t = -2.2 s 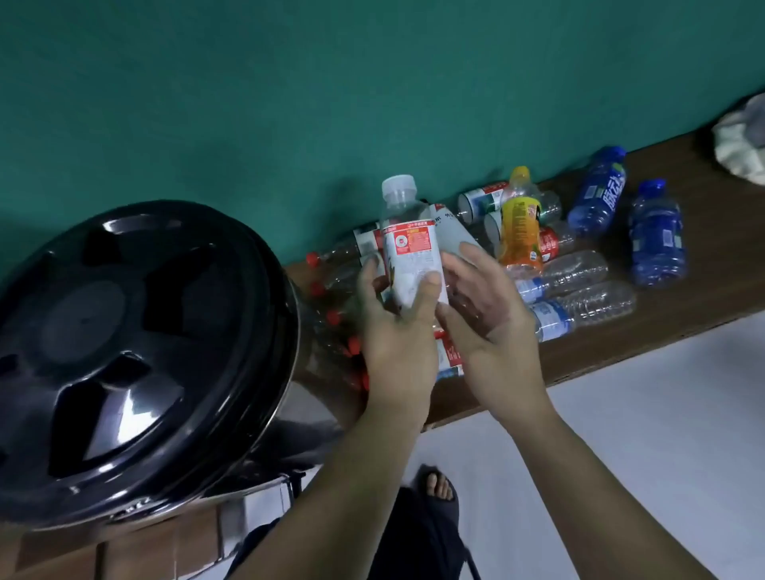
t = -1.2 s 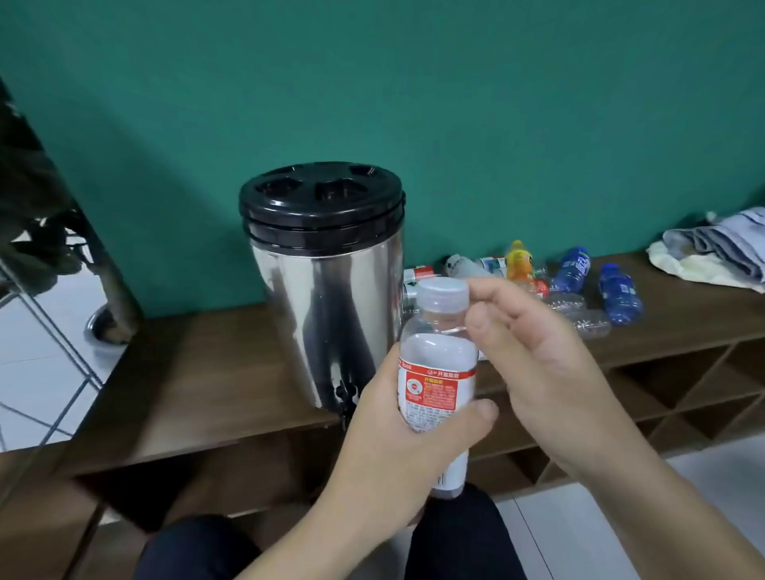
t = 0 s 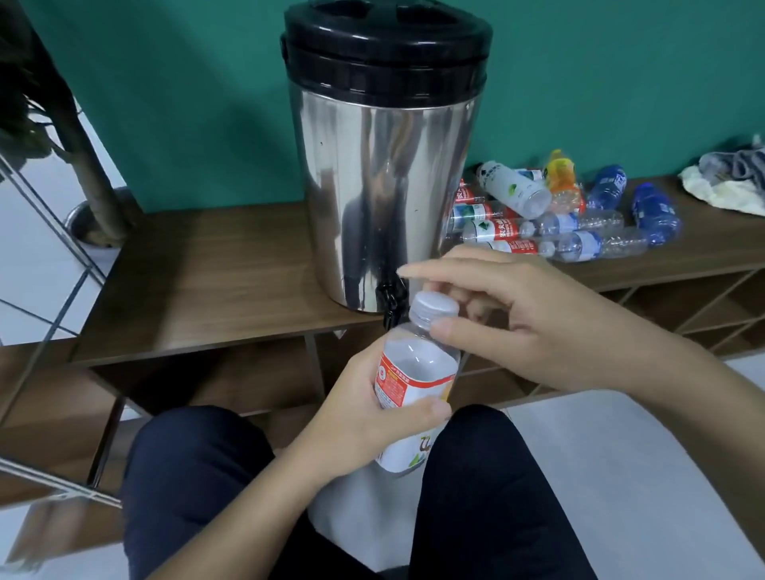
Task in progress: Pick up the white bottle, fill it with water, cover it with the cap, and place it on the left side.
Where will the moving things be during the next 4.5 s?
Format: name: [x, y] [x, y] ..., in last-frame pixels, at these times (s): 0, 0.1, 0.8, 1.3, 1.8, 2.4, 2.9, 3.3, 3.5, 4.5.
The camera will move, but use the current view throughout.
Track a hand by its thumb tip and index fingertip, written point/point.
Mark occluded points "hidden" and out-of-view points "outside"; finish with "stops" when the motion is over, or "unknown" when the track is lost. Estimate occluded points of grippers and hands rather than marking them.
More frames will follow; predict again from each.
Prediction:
small clear bottle with white and red label: [414, 389] [414, 383] [414, 393] [388, 389] [382, 375] [385, 363] stops
white bottle cap: [434, 309] [436, 312] [439, 352] [450, 295] [440, 299] hidden hidden hidden hidden hidden
black dispenser tap lever: [393, 293] [393, 293] [393, 293] [393, 293] [393, 293] [389, 289] [409, 300] stops
left hand: [446, 397]/[433, 359] [446, 400]/[431, 356] [442, 414]/[434, 376] [408, 417]/[400, 377] [404, 393]/[391, 358] [406, 373]/[392, 343] [406, 380]/[384, 338] [407, 378]/[389, 333] stops
right hand: [432, 325]/[410, 285] [429, 326]/[435, 304] [423, 357]/[440, 363] [442, 306]/[446, 293] [443, 284]/[447, 278] [388, 270]/[391, 298] [419, 285]/[405, 298] [405, 286]/[402, 302] stops

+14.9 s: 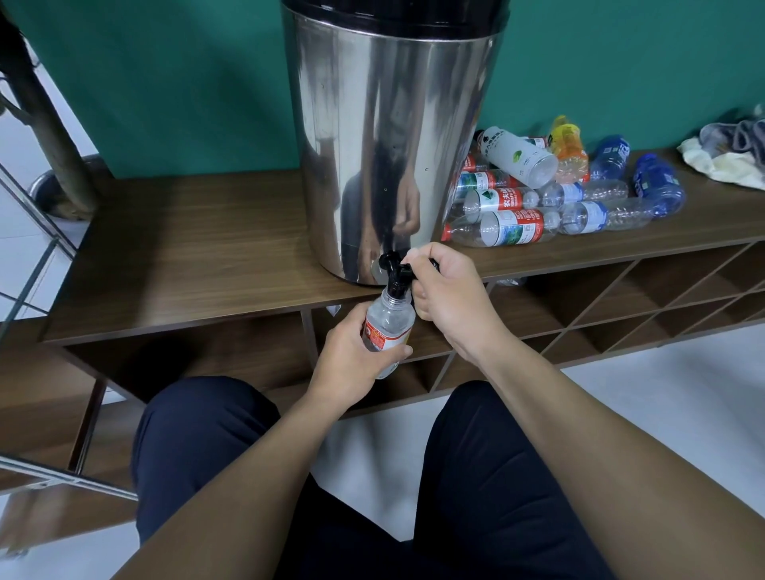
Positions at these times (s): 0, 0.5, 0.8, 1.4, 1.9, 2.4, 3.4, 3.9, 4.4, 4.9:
small clear bottle with white and red label: [386, 330] [385, 330] [386, 331] [390, 337] [393, 338] [401, 356] [304, 319] [203, 265] [188, 250] [175, 228]
white bottle cap: hidden hidden hidden [448, 268] [446, 271] [423, 316] [304, 258] [171, 203] [142, 186] [136, 163]
left hand: [411, 350]/[392, 308] [410, 349]/[390, 307] [410, 349]/[390, 308] [413, 356]/[392, 320] [417, 358]/[395, 317] [424, 379]/[406, 336] [321, 345]/[310, 290] [230, 269]/[198, 236] [215, 259]/[174, 227] [205, 240]/[164, 206]
right hand: [413, 254]/[410, 276] [415, 251]/[409, 273] [415, 249]/[412, 263] [448, 268]/[453, 254] [441, 279]/[448, 258] [427, 328]/[417, 312] [305, 271]/[308, 257] [180, 208]/[146, 193] [145, 202]/[140, 202] [114, 172]/[156, 179]

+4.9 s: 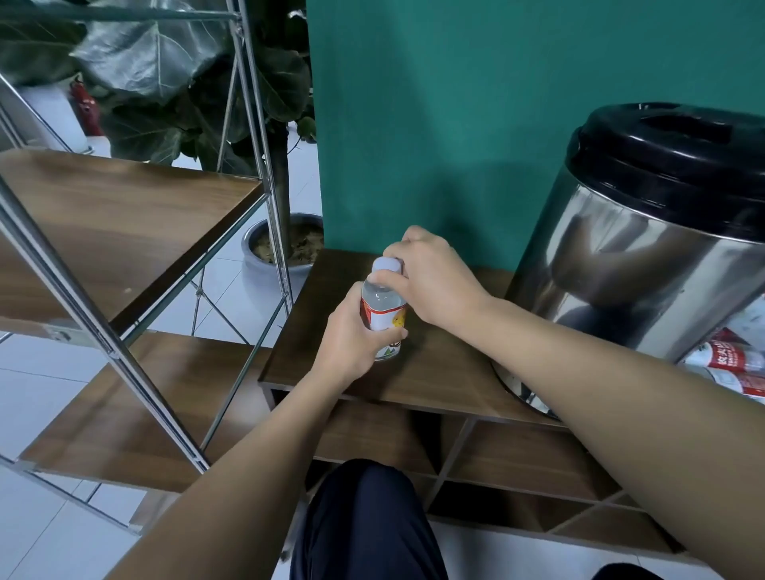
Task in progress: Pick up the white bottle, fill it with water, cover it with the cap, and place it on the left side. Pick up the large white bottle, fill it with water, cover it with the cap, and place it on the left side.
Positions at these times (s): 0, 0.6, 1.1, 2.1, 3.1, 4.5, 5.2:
large white bottle with lime label: [751, 323] [751, 323] [751, 323] [760, 300] outside outside outside
left hand: [408, 332]/[383, 295] [400, 304]/[378, 297] outside [755, 307]/[745, 295] outside outside outside
right hand: [371, 272]/[395, 280] [452, 272]/[451, 296] outside outside outside outside outside

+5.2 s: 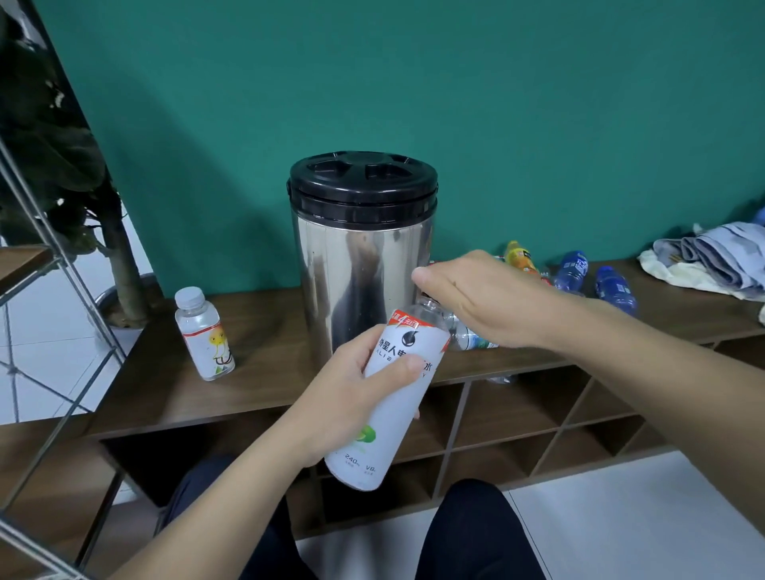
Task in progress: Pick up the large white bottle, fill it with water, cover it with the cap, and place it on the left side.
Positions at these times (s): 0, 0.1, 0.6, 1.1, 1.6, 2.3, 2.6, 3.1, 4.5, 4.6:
large white bottle with lime label: [387, 397] [385, 407] [386, 437] [393, 472] [384, 475] [383, 459] [383, 453] [371, 449] [370, 437] [370, 437]
black bottle cap: hidden hidden hidden [413, 406] [404, 425] [406, 410] [426, 369] [423, 366] hidden hidden
left hand: [417, 360]/[418, 352] [413, 364]/[419, 370] [421, 419]/[413, 389] [412, 469]/[409, 430] [394, 487]/[397, 446] [399, 474]/[394, 430] [399, 468]/[390, 429] [388, 460]/[375, 423] [391, 449]/[376, 407] [390, 449]/[375, 407]
right hand: [417, 268]/[461, 294] [417, 279]/[448, 310] [418, 345]/[437, 366] [421, 414]/[403, 401] [415, 437]/[393, 408] [407, 421]/[402, 401] [418, 377]/[421, 364] [424, 360]/[430, 356] [380, 350]/[374, 370] [386, 352]/[376, 368]

